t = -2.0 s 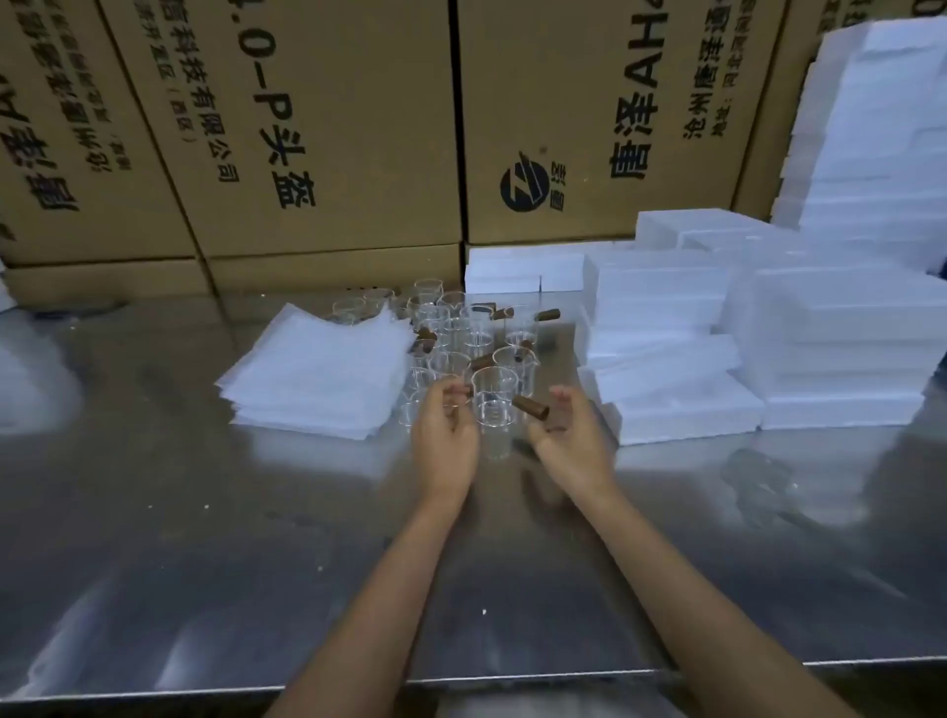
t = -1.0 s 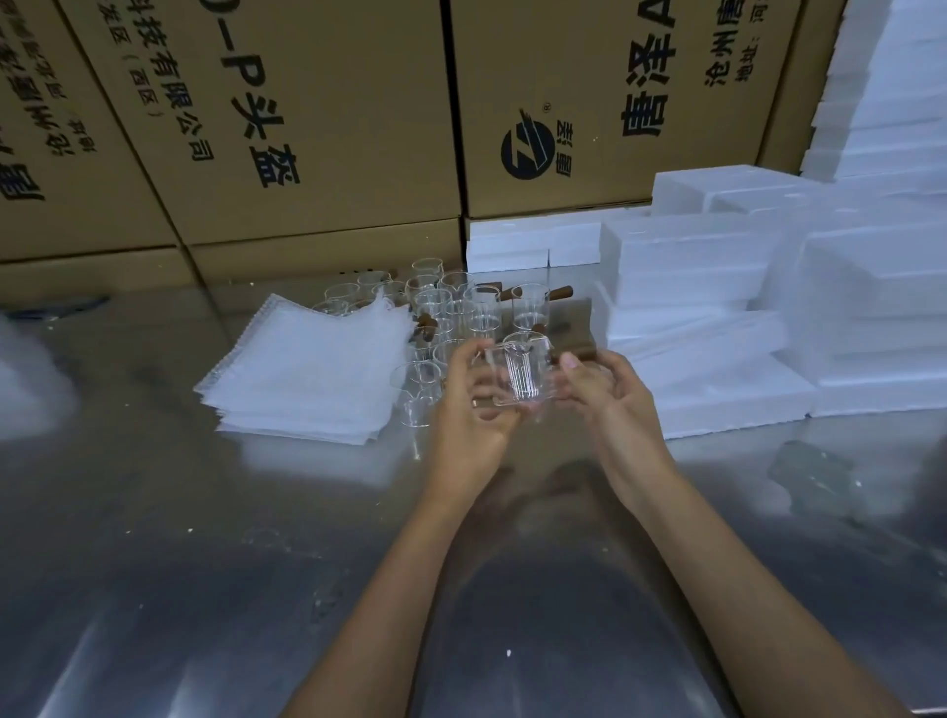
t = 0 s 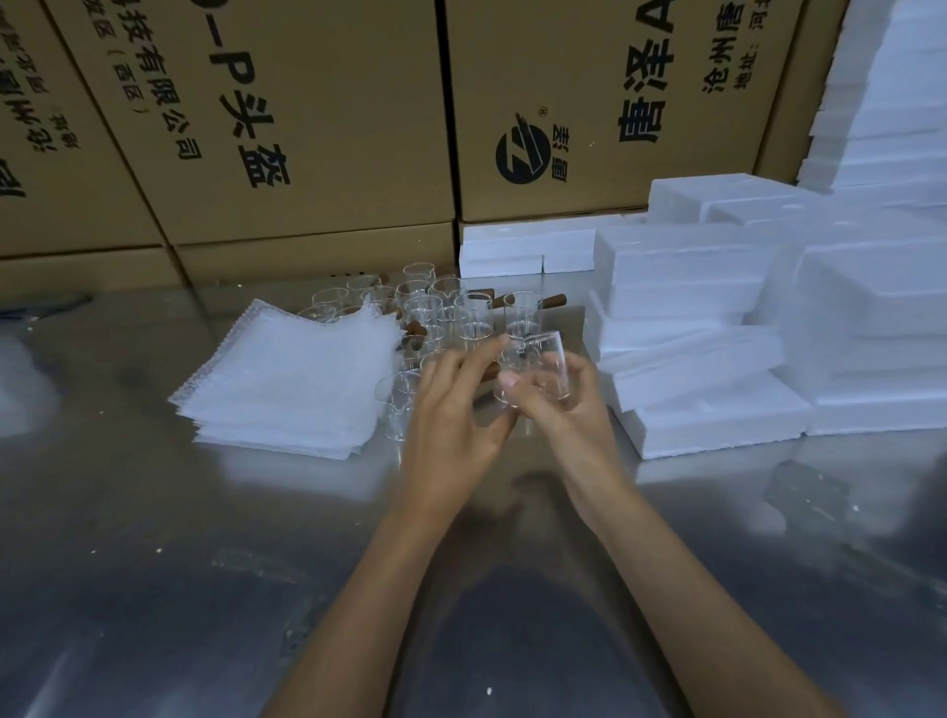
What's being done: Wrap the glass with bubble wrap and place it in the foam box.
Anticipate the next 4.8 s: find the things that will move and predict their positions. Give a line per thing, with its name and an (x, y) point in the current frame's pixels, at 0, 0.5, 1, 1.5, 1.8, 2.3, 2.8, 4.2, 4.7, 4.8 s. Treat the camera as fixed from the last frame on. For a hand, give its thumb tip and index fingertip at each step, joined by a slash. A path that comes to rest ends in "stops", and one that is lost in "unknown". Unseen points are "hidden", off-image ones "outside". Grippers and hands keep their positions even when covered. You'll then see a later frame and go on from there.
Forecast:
glass cup with wooden handle: (533, 370) (533, 379) (517, 379) (515, 373) (502, 371) (514, 356) (540, 350) (537, 344) (504, 351) (498, 353)
bubble wrap bag: (290, 373) (290, 373) (290, 373) (290, 373) (290, 373) (290, 373) (298, 362) (532, 347) (539, 390) (541, 399)
left hand: (515, 400)/(504, 338) (531, 417)/(516, 342) (517, 411)/(500, 346) (536, 425)/(491, 334) (497, 404)/(476, 333) (467, 364)/(457, 329) (335, 378)/(338, 386) (537, 428)/(544, 438) (462, 331)/(462, 298) (486, 348)/(498, 322)
right hand: (505, 376)/(535, 362) (560, 365)/(501, 380) (518, 385)/(516, 371) (558, 372)/(553, 371) (540, 379)/(536, 370) (542, 381)/(523, 408) (556, 379)/(538, 401) (548, 371)/(513, 362) unknown

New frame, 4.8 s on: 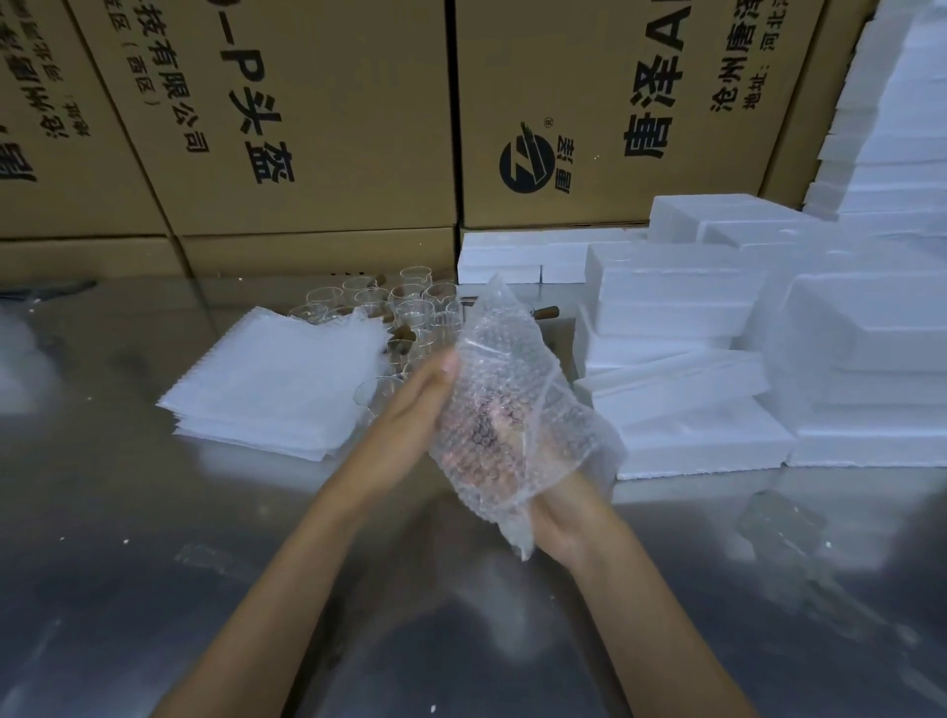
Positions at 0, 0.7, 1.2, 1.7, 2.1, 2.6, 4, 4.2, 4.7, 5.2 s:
glass cup with wooden handle: (475, 364) (430, 371) (512, 413) (486, 467) (474, 472) (475, 476) (579, 519) (625, 422) (570, 464) (554, 474)
bubble wrap bag: (511, 415) (460, 358) (547, 391) (499, 434) (485, 453) (475, 471) (571, 520) (623, 424) (569, 464) (552, 474)
white foam box lid: (675, 385) (675, 385) (675, 385) (675, 385) (675, 385) (675, 385) (611, 391) (585, 372) (580, 389) (583, 389)
left hand: (459, 360)/(475, 333) (424, 357)/(408, 335) (521, 445)/(503, 379) (498, 432)/(501, 430) (485, 442)/(499, 441) (487, 451)/(492, 462) (546, 409)/(544, 365) (535, 398)/(523, 359) (533, 413)/(520, 372) (535, 421)/(533, 388)

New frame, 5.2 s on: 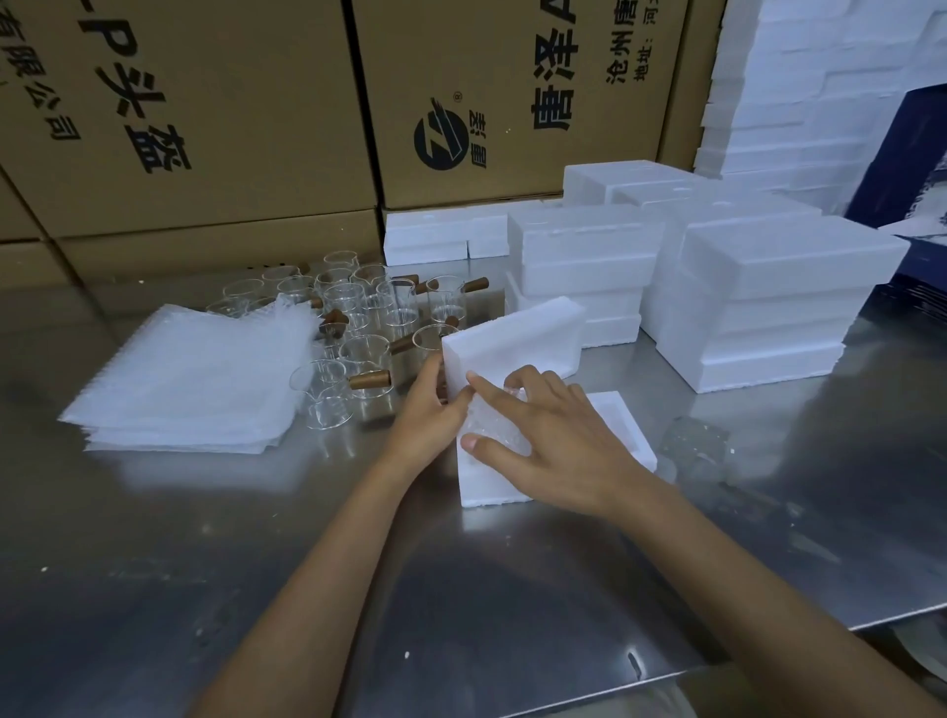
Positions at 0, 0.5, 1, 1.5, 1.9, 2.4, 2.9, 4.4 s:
bubble wrap bag: (496, 426) (515, 421) hidden hidden hidden hidden hidden hidden
white foam box lid: (515, 343) (551, 337) (559, 400) (559, 415) (555, 418) (340, 462) (96, 519) outside
white foam box base: (555, 456) (555, 456) (555, 456) (557, 479) (554, 479) (351, 524) (133, 584) outside
left hand: (476, 382)/(470, 351) (469, 382)/(469, 319) (439, 387)/(481, 356) (473, 406)/(494, 365) (468, 396)/(492, 363) (487, 414)/(501, 385) (291, 489)/(297, 438) (102, 415)/(105, 364)
right hand: (473, 433)/(473, 369) (666, 289)/(637, 300) (612, 374)/(616, 358) (608, 403)/(618, 365) (604, 406)/(596, 360) (466, 424)/(453, 397) (473, 386)/(430, 411) (458, 404)/(438, 407)

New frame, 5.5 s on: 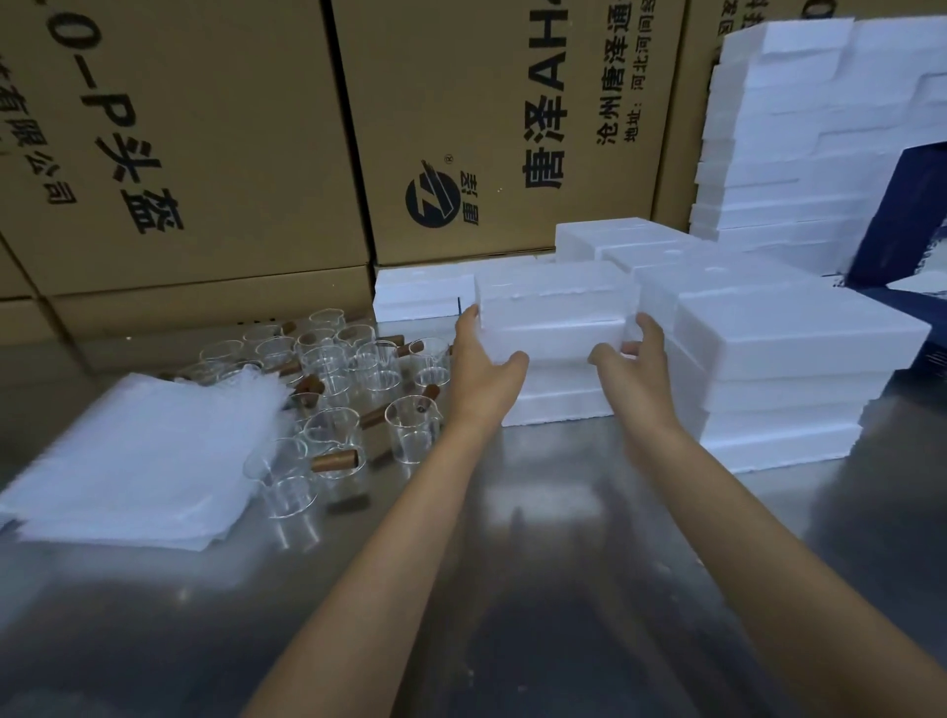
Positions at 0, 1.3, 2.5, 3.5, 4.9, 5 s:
glass cup with wooden handle: (413, 429) (413, 429) (389, 385) (404, 402) (418, 426) (422, 412)
white foam box lid: (556, 293) (522, 441) (527, 495) stops
white foam box base: (556, 342) (451, 586) stops
left hand: (515, 355)/(477, 304) (459, 427)/(446, 408) (340, 399)/(344, 360) (386, 442)/(367, 366) (438, 480)/(397, 386) (443, 472)/(385, 372)
right hand: (601, 347)/(636, 308) (661, 489)/(597, 433) (342, 423)/(407, 377) (354, 447)/(423, 395) (462, 409)/(454, 413) (467, 410)/(456, 411)

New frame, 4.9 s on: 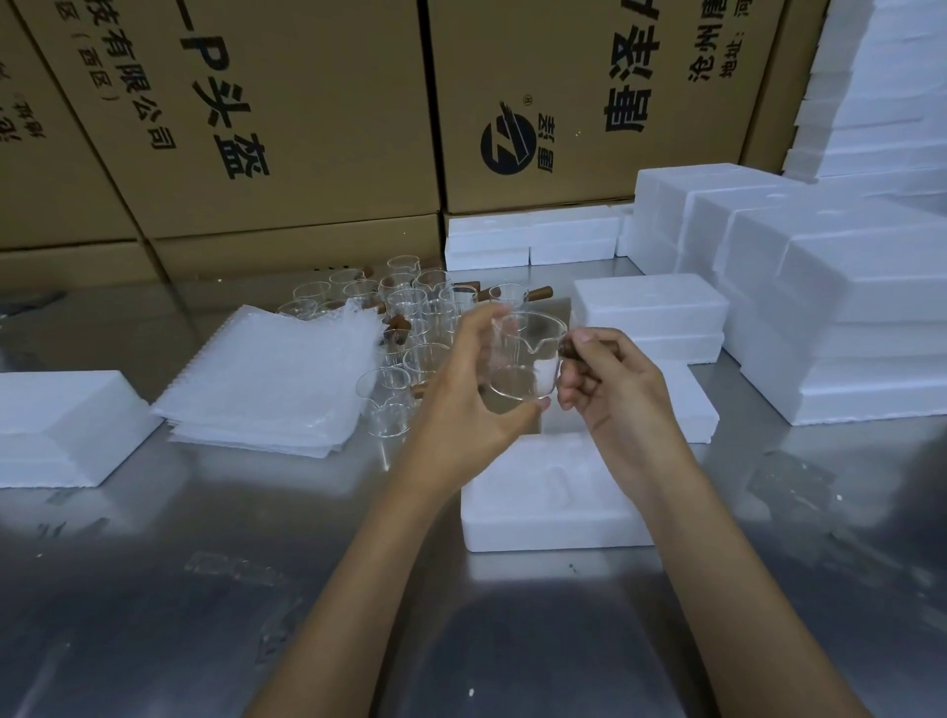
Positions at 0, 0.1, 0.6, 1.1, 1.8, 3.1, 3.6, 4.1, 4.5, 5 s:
glass cup with wooden handle: (524, 355) (528, 341) (518, 336) (519, 336) (567, 315) (541, 315) (578, 311) (524, 321) (493, 356) (501, 356)
bubble wrap bag: (271, 375) (271, 375) (271, 375) (271, 375) (285, 361) (513, 308) (597, 346) (580, 377) (547, 395) (548, 323)
left hand: (549, 402)/(515, 311) (558, 394)/(504, 298) (526, 375)/(497, 305) (488, 329)/(488, 312) (300, 365)/(310, 368) (543, 373)/(549, 373) (478, 319)/(480, 288) (529, 381)/(484, 294) (524, 369)/(488, 328) (492, 362)/(485, 334)
right hand: (572, 338)/(565, 341) (577, 339)/(568, 339) (567, 345)/(555, 342) (550, 360)/(530, 395) (581, 348)/(557, 369) (572, 377)/(559, 383) (572, 376)/(549, 367) (578, 431)/(523, 409) (542, 413)/(524, 403) (561, 394)/(543, 370)

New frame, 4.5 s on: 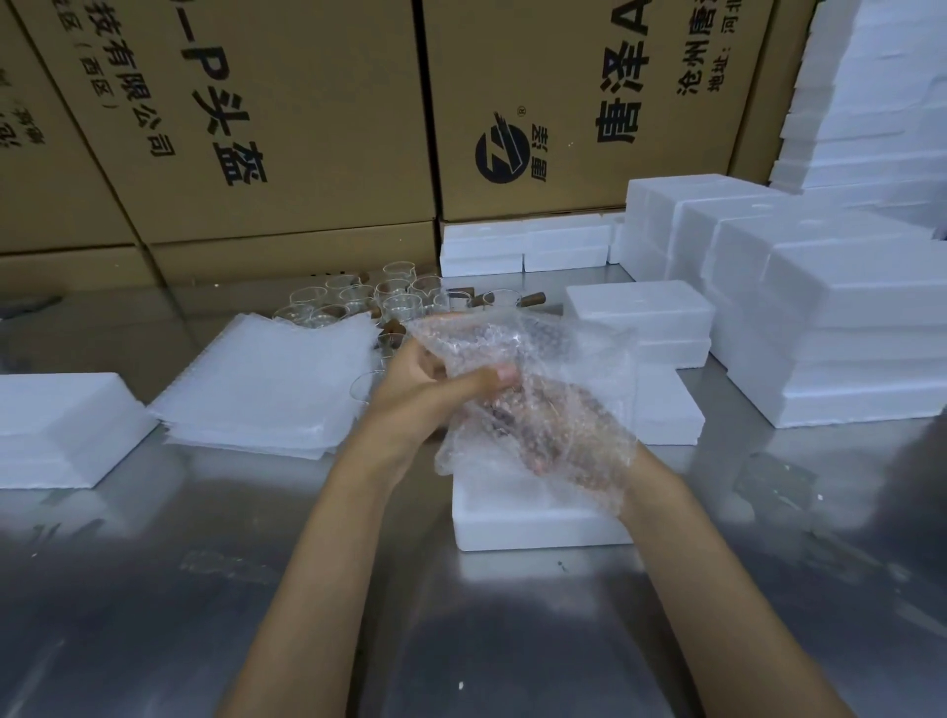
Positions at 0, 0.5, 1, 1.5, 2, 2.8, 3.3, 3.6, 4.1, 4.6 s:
glass cup with wooden handle: (485, 360) (492, 359) (533, 510) (517, 485) (511, 506) (497, 524) (512, 453) (509, 388) (512, 409) (526, 434)
bubble wrap bag: (536, 397) (536, 330) (581, 478) (554, 460) (516, 484) (503, 536) (525, 467) (520, 395) (519, 410) (532, 436)
white foam box lid: (661, 406) (661, 406) (661, 406) (661, 406) (661, 406) (661, 406) (661, 406) (661, 406) (598, 375) (603, 384)
white foam box base: (546, 500) (546, 500) (546, 500) (546, 500) (546, 500) (546, 500) (546, 500) (546, 500) (546, 500) (565, 471)
left hand: (514, 371)/(479, 331) (482, 364)/(476, 337) (565, 566)/(547, 462) (543, 515)/(525, 434) (498, 473)/(513, 465) (503, 535)/(506, 507) (539, 483)/(502, 395) (529, 407)/(495, 340) (524, 425)/(493, 365) (530, 451)/(510, 381)
right hand: (533, 415)/(515, 405) (549, 395)/(532, 372) (588, 466)/(589, 482) (559, 458)/(564, 473) (549, 497)/(537, 462) (538, 544)/(523, 517) (579, 454)/(576, 426) (564, 382)/(558, 381) (629, 404)/(610, 357) (630, 421)/(630, 353)

